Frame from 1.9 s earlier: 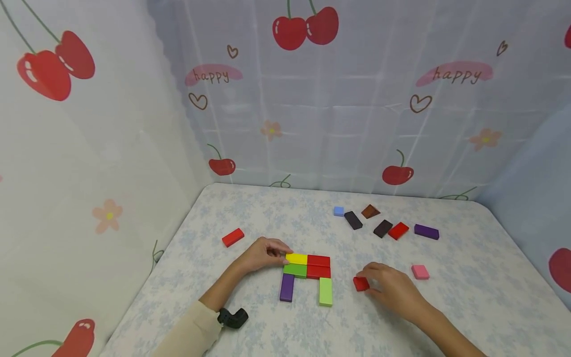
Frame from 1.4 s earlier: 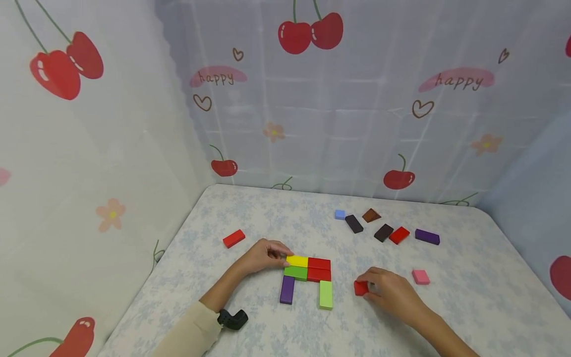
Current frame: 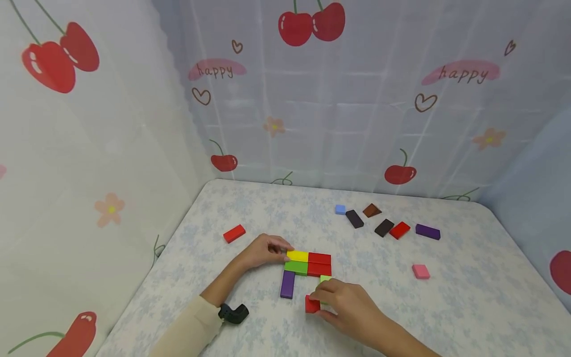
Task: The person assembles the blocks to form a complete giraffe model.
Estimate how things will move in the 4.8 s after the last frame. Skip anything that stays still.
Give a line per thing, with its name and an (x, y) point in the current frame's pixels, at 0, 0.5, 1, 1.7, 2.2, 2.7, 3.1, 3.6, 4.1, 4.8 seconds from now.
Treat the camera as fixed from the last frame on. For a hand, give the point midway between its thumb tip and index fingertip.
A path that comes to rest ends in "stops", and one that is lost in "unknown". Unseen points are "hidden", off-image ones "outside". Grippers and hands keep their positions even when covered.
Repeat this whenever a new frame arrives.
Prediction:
red square block: (312, 304) (296, 315) (290, 319) (286, 321) (286, 320) (285, 309) (285, 308) (284, 307) stops
right hand: (316, 309) (299, 320) (293, 326) (290, 327) (288, 326) (288, 312) (285, 312) (282, 311) (286, 309) (292, 312)

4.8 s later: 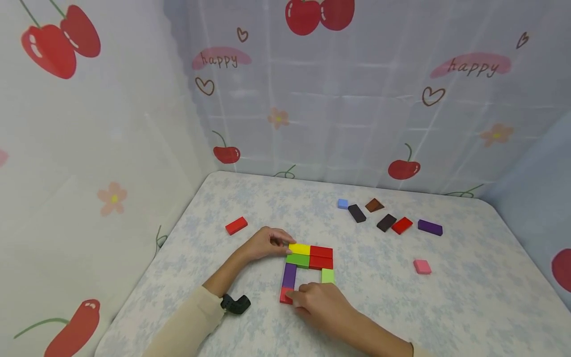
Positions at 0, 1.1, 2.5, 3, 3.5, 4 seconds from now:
pink square block: (422, 267) hidden (418, 269) (401, 273) (378, 285) (360, 300)
right hand: (294, 304) (384, 256) (418, 270) (401, 276) (379, 288) (359, 304)

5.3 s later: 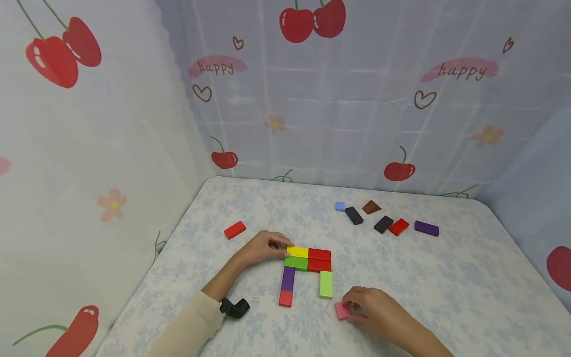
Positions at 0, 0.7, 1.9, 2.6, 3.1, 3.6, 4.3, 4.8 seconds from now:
pink square block: (343, 311) (331, 309) (326, 304) stops
right hand: (347, 316) (335, 316) (330, 311) (337, 294) (368, 241) (391, 218) (400, 226) (401, 227)

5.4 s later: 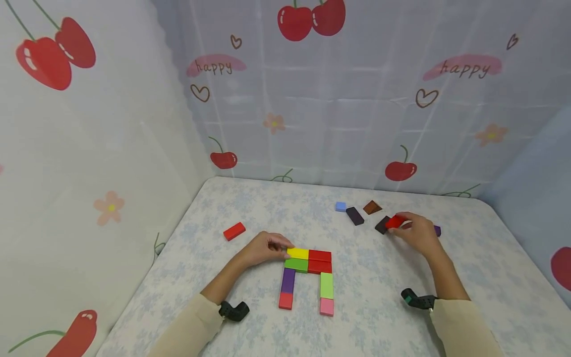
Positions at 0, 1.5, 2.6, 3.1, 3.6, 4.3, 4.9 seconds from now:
red rectangular block: (395, 222) (351, 248) (341, 254) stops
right hand: (396, 223) (354, 249) (343, 257) (342, 257) (342, 257) (360, 237) (385, 225)

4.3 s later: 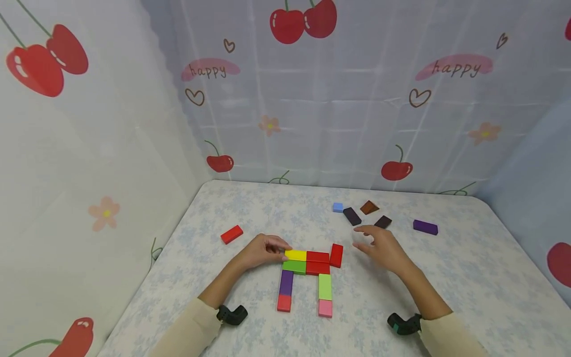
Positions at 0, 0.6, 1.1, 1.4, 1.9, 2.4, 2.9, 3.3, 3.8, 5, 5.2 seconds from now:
dark brown rectangular block: (383, 222) (382, 224) (382, 225) (378, 226) (360, 236) (356, 239) (355, 238) (348, 236) (341, 235) stops
right hand: (357, 238) (382, 224) (383, 227) (379, 228) (362, 237) (361, 237) (357, 235) (352, 232) (347, 232) (352, 226) (359, 221)

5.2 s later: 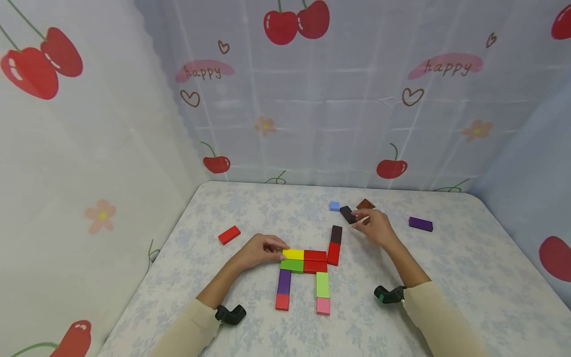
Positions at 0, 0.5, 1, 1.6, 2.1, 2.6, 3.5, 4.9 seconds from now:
dark brown rectangular block: (349, 214) (348, 215) (342, 216) stops
right hand: (355, 219) (354, 214) (346, 215) (344, 217) (340, 214) (341, 215) (360, 211) (414, 227)

